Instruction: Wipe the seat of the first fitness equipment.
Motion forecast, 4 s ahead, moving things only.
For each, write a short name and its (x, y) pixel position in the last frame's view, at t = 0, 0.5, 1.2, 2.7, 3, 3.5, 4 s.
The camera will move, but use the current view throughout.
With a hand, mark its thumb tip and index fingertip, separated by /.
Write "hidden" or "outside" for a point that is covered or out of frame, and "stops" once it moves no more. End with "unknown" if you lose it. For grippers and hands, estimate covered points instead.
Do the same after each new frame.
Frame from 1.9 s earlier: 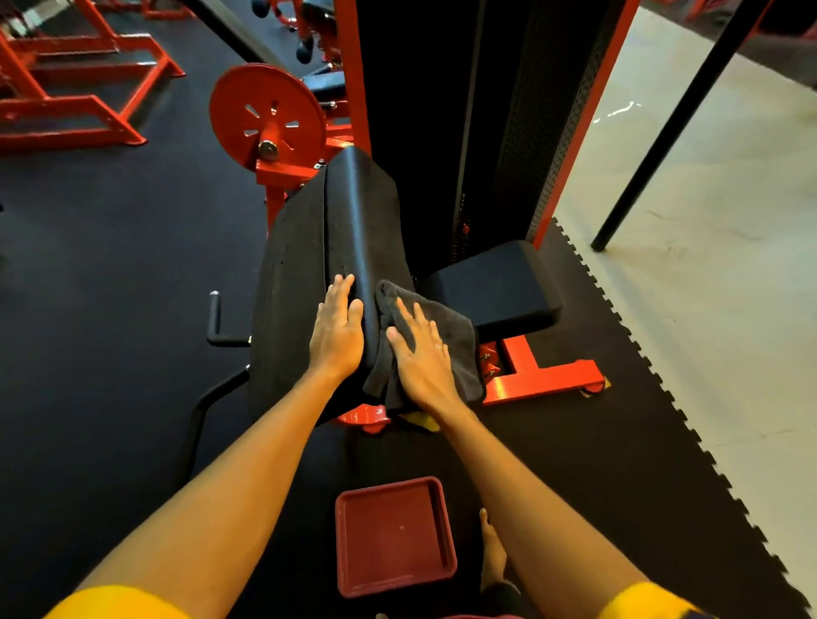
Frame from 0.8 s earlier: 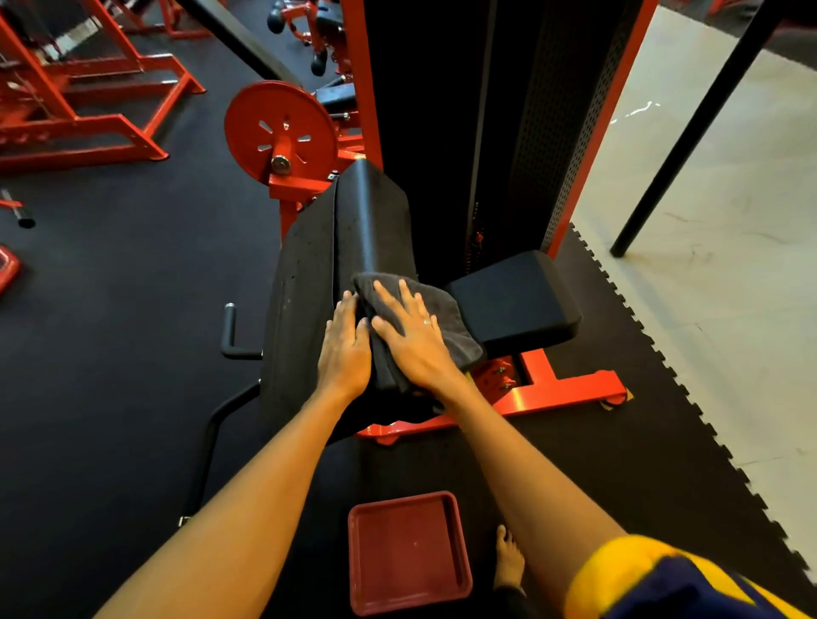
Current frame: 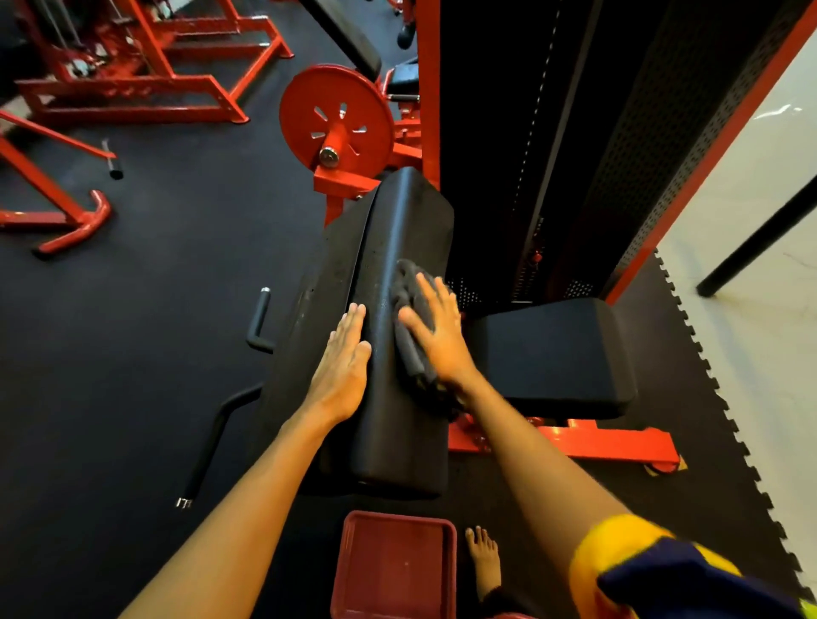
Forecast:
dark gray cleaning cloth: (419, 332) (434, 319) (427, 304) (446, 255) (443, 267) (450, 250) (436, 221)
left hand: (360, 341)/(358, 305) (369, 316)/(367, 283) (367, 319)/(363, 286) (374, 276)/(369, 249) (375, 274)/(369, 248) (384, 240)/(375, 219) (389, 227)/(379, 209)
right hand: (401, 310)/(418, 279) (393, 313)/(400, 274) (416, 286)/(429, 257) (407, 223)/(420, 204) (412, 251)/(421, 222) (416, 244)/(424, 215) (395, 213)/(393, 187)

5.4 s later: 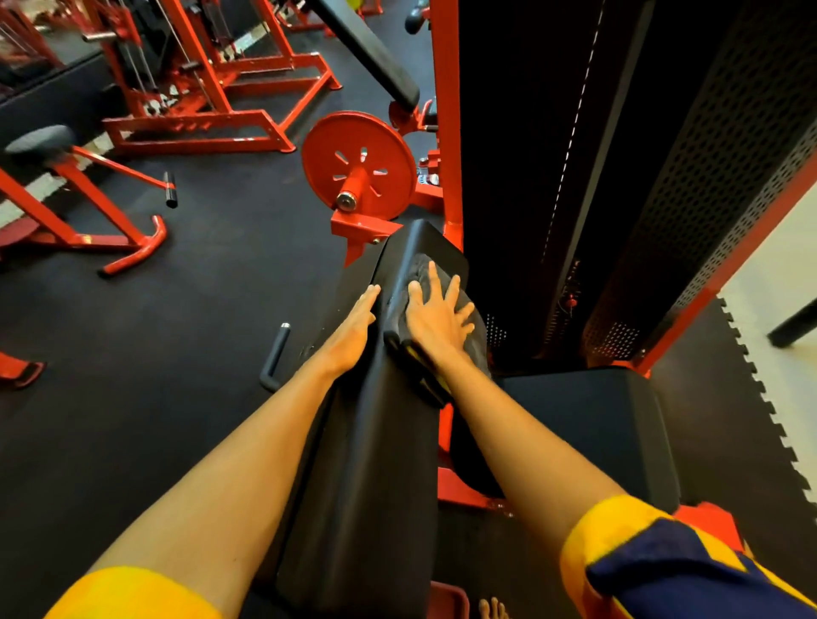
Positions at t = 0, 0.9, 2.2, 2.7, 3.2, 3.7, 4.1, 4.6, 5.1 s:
dark gray cleaning cloth: (434, 325) (377, 479) (342, 618) outside (329, 618) outside (267, 615) (273, 594) (280, 583)
left hand: (374, 300)/(377, 286) (318, 428)/(324, 384) (297, 505)/(304, 452) (276, 539)/(305, 466) (283, 532)/(310, 466) (284, 515)/(312, 466) (283, 513)/(316, 471) (289, 500)/(323, 469) (287, 498)/(322, 470)
right hand: (415, 284)/(435, 266) (328, 462)/(339, 404) (304, 598)/(336, 547) outside/(423, 618) (304, 609)/outside (295, 616)/outside (268, 549)/(291, 556) (279, 536)/(311, 561) (291, 524)/(324, 550)

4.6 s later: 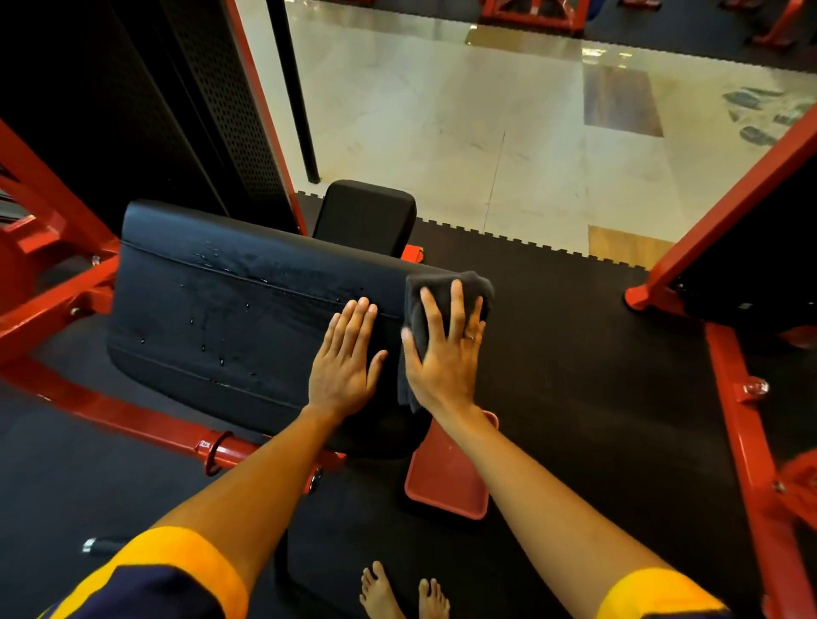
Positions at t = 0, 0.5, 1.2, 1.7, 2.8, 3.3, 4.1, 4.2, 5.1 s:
dark gray cleaning cloth: (444, 325) (439, 321) (435, 334) (430, 353) (412, 371) (421, 377) (389, 429) (413, 415) (297, 424)
left hand: (381, 346)/(366, 305) (379, 349)/(366, 308) (381, 351)/(371, 306) (376, 355)/(370, 308) (325, 358)/(350, 325) (343, 373)/(373, 341) (343, 373)/(374, 342) (342, 374)/(373, 343) (296, 375)/(337, 350)
right hand: (409, 329)/(429, 290) (404, 318)/(425, 276) (444, 309)/(481, 294) (458, 322)/(485, 326) (402, 342)/(458, 347) (421, 351)/(467, 359) (374, 393)/(418, 408) (412, 405)/(446, 429) (296, 404)/(327, 447)

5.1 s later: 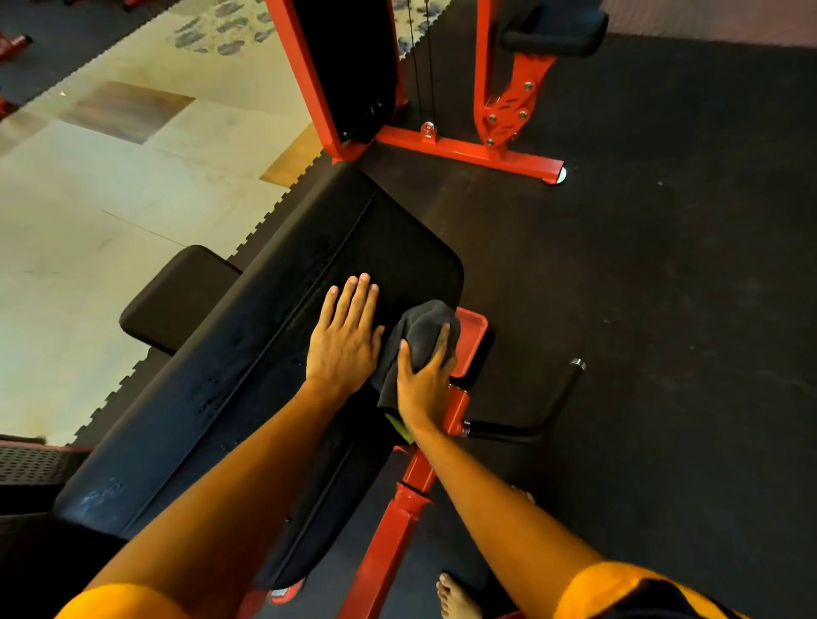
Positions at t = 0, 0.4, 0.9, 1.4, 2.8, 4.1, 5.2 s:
dark gray cleaning cloth: (419, 351) (437, 307) (422, 291) (373, 270) (329, 281) (251, 424) (355, 456)
left hand: (380, 324)/(367, 284) (357, 344)/(342, 303) (327, 369)/(310, 327) (315, 373)/(287, 334) (274, 417)/(223, 390) (214, 480)/(157, 443) (224, 482)/(210, 428)
right hand: (402, 344)/(444, 327) (405, 294)/(435, 274) (387, 280)/(412, 256) (328, 269)/(348, 233) (293, 324)/(285, 263) (209, 461)/(195, 402) (304, 473)/(333, 411)

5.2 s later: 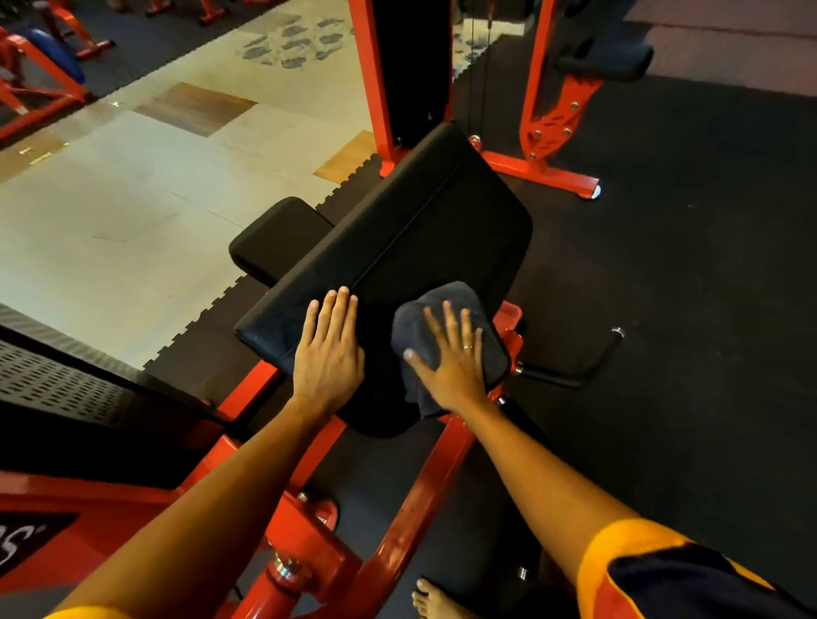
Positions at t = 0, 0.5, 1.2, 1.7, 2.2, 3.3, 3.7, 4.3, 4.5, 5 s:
dark gray cleaning cloth: (449, 342) (443, 372) (445, 362) (442, 364) (484, 298) (436, 376) (409, 307) (390, 292) (403, 293) (369, 285)
left hand: (353, 341)/(345, 298) (378, 345)/(378, 306) (383, 347)/(381, 304) (385, 349)/(379, 308) (405, 338)/(403, 299) (372, 353)/(358, 316) (355, 365)/(332, 333) (347, 357)/(315, 330) (346, 353)/(312, 329) (336, 348)/(289, 340)
right hand: (408, 350)/(433, 307) (414, 361)/(456, 340) (447, 345)/(485, 343) (420, 351)/(471, 340) (483, 283)/(505, 273) (402, 393)/(413, 351) (368, 311)/(381, 275) (344, 310)/(345, 267) (396, 326)/(369, 290) (365, 325)/(329, 298)

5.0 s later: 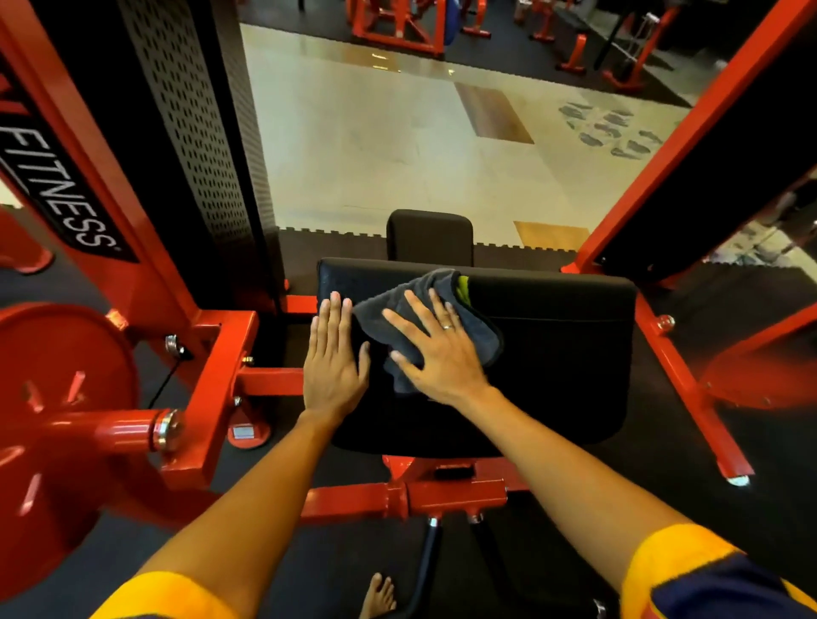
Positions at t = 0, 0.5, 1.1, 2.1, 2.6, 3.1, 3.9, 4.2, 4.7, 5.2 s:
dark gray cleaning cloth: (428, 327) (401, 309) (379, 289) (340, 291) (342, 304) (344, 313) (368, 426) (340, 408) (408, 435) (385, 548)
left hand: (361, 341)/(340, 302) (352, 332)/(318, 304) (347, 336)/(313, 309) (329, 374)/(313, 359) (317, 401)/(309, 391) (308, 432)/(309, 417) (289, 489)/(291, 474) (289, 491)/(295, 482) (301, 509)/(305, 492) (335, 542)/(344, 510)
right hand: (394, 349)/(392, 305) (367, 338)/(361, 289) (348, 311)/(328, 270) (293, 341)/(303, 308) (316, 354)/(311, 318) (324, 369)/(312, 329) (381, 469)/(335, 440) (334, 462)/(305, 422) (412, 475)/(368, 459) (364, 545)/(346, 518)

